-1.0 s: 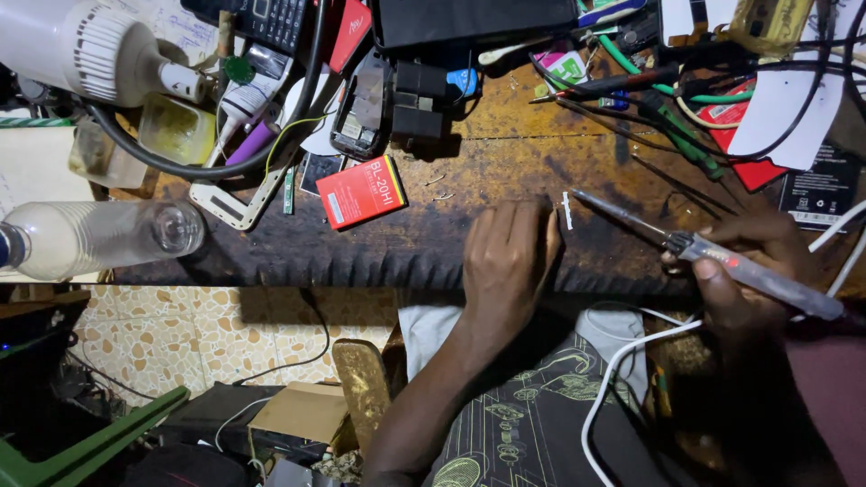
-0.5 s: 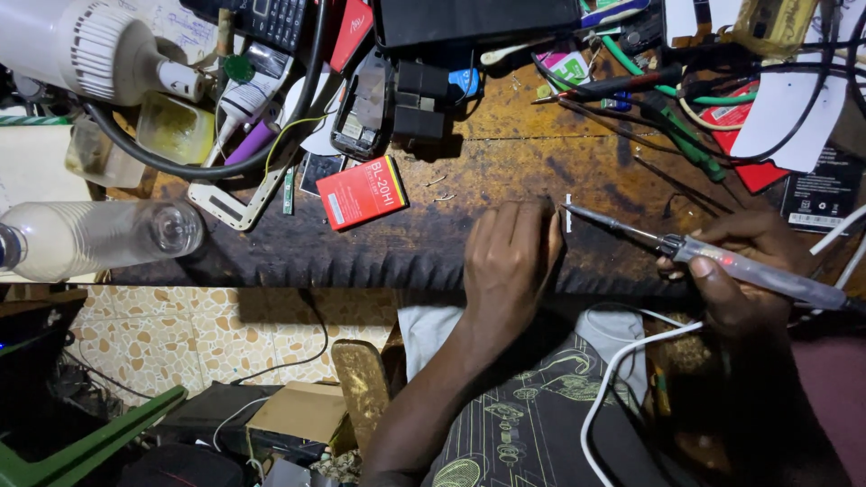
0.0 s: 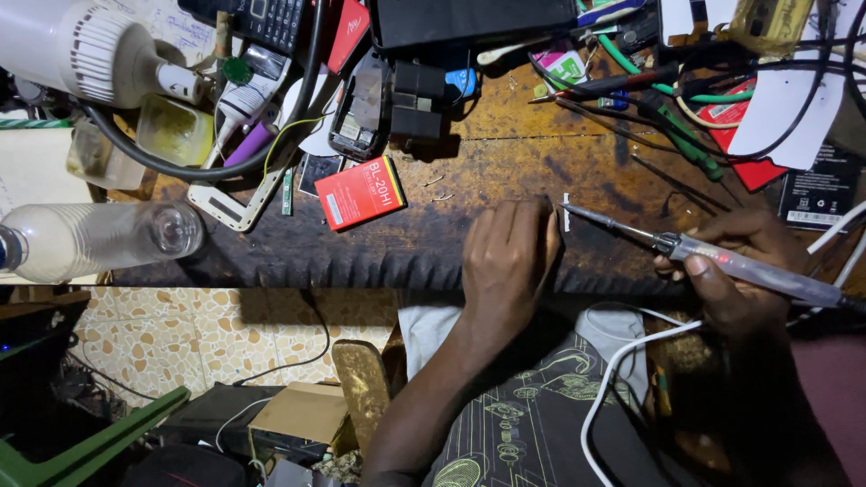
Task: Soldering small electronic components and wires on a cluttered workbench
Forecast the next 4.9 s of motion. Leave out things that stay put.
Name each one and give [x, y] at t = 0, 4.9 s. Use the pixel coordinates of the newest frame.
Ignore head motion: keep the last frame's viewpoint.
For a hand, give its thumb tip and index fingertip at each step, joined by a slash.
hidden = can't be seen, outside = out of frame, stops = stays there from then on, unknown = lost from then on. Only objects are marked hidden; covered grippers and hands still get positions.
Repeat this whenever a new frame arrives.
left hand: [550, 212]/[542, 219] [433, 216]/[420, 199]

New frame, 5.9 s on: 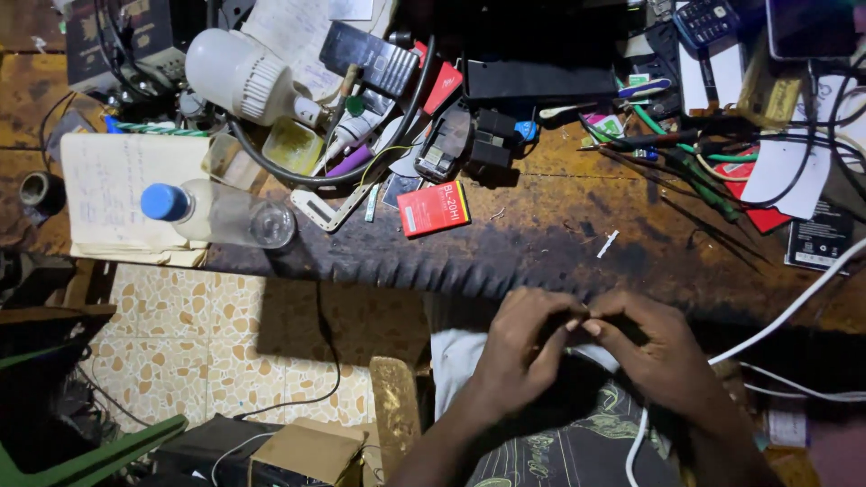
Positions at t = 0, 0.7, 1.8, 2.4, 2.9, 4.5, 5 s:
short thin wire piece: [579, 318] [572, 316] [620, 297] [610, 282] [607, 272] [613, 251] [617, 251]
left hand: [569, 323]/[580, 312] [578, 315]/[574, 311] [617, 299]/[607, 299] [609, 284]/[605, 285] [607, 280]/[601, 284] [607, 257]/[606, 258] [613, 259]/[609, 258]
right hand: [589, 324]/[589, 327] [588, 321]/[589, 317] [638, 299]/[635, 293] [618, 280]/[612, 280] [624, 239]/[626, 219] outside unknown

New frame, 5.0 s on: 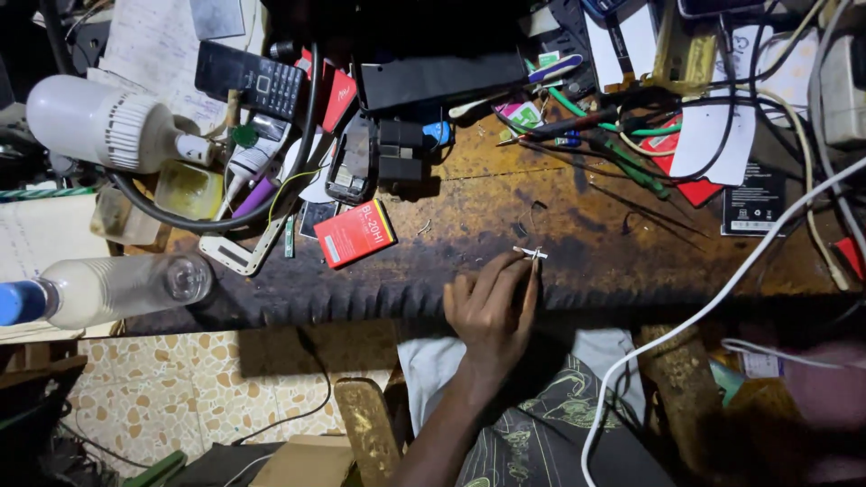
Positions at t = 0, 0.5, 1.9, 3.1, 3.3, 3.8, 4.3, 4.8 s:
soldering iron with translucent handle: hidden hidden [661, 289] [671, 284] [672, 285] stops
left hand: [535, 264]/[530, 265] [531, 261]/[528, 263] [527, 255]/[522, 252] [528, 255]/[522, 252] [528, 255]/[522, 252] [527, 255]/[521, 252] [521, 275]/[511, 265] [424, 232]/[419, 230]

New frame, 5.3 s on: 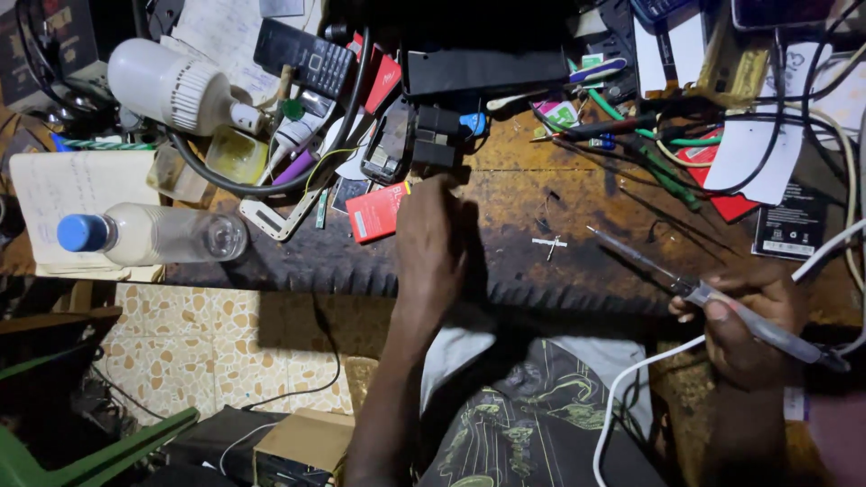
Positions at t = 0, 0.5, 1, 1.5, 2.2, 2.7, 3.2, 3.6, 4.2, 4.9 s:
soldering iron with translucent handle: [709, 298] [713, 289] [642, 304] [635, 295] [696, 300] [703, 304] [695, 304] [692, 299] [693, 297] [700, 302]
short thin wire piece: [462, 199] [468, 193] [591, 315] [594, 315] [557, 245] [557, 238] stops
left hand: [464, 206]/[460, 185] [463, 211]/[467, 198] [582, 315]/[572, 311] [582, 311]/[581, 312] [559, 253]/[547, 257] [556, 246]/[547, 244] stops
right hand: [713, 305]/[723, 283] [720, 301]/[732, 277] [604, 339]/[639, 312] [605, 322]/[635, 302] [711, 279]/[668, 312] [686, 301]/[675, 300] [677, 309]/[676, 284] [676, 305]/[668, 280] [673, 295]/[675, 289] [679, 305]/[670, 303]

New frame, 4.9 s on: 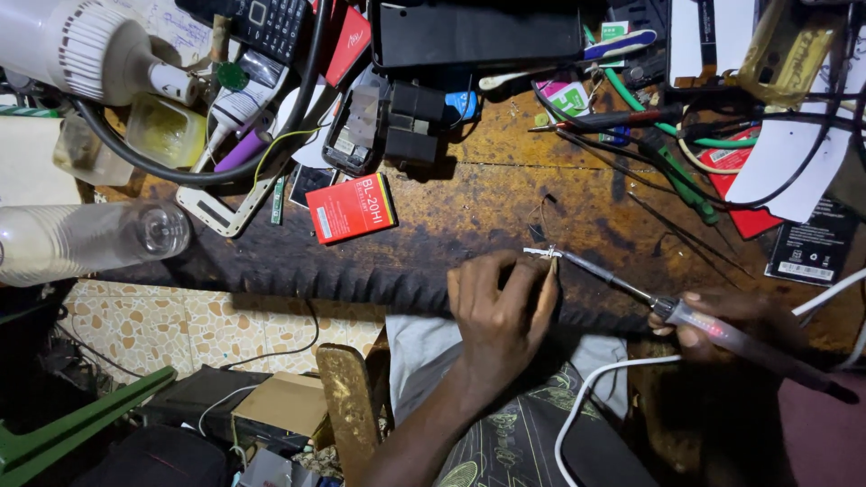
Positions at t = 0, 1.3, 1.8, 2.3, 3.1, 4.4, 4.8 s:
small white circuit strip: [541, 252] [541, 252] [541, 252] [552, 256] [551, 305] [568, 279] [538, 303]
red BL-20HI phone battery: [352, 208] [352, 208] [352, 208] [352, 208] [352, 208] [382, 223] [495, 295]
left hand: [552, 269]/[540, 267] [565, 292]/[555, 278] [581, 296]/[572, 290] [555, 298]/[552, 287] [542, 335]/[543, 328] [386, 248]/[361, 197] [502, 354]/[502, 275]

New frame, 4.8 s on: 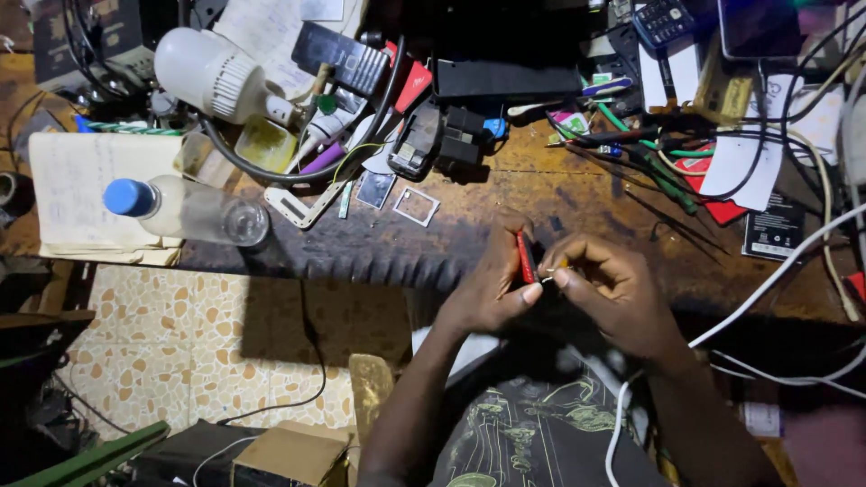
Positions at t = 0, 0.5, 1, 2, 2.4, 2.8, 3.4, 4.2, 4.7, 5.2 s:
red BL-20HI phone battery: [525, 257] [523, 250] [525, 248] [526, 252] [526, 254] [526, 253] [523, 248] [507, 236] [526, 270] [519, 285]
left hand: [535, 289]/[530, 239] [520, 267]/[536, 238] [525, 263]/[538, 236] [525, 266]/[540, 237] [530, 271]/[537, 241] [529, 275]/[535, 241] [519, 264]/[533, 238] [503, 247]/[521, 242] [543, 288]/[549, 232] [544, 287]/[544, 274]
right hand: [552, 268]/[553, 278] [542, 268]/[544, 272] [536, 272]/[543, 276] [539, 270]/[544, 278] [538, 271]/[546, 282] [538, 272]/[542, 279] [549, 267]/[550, 271] [563, 269]/[559, 256] [568, 266]/[571, 259] [564, 269]/[572, 261]

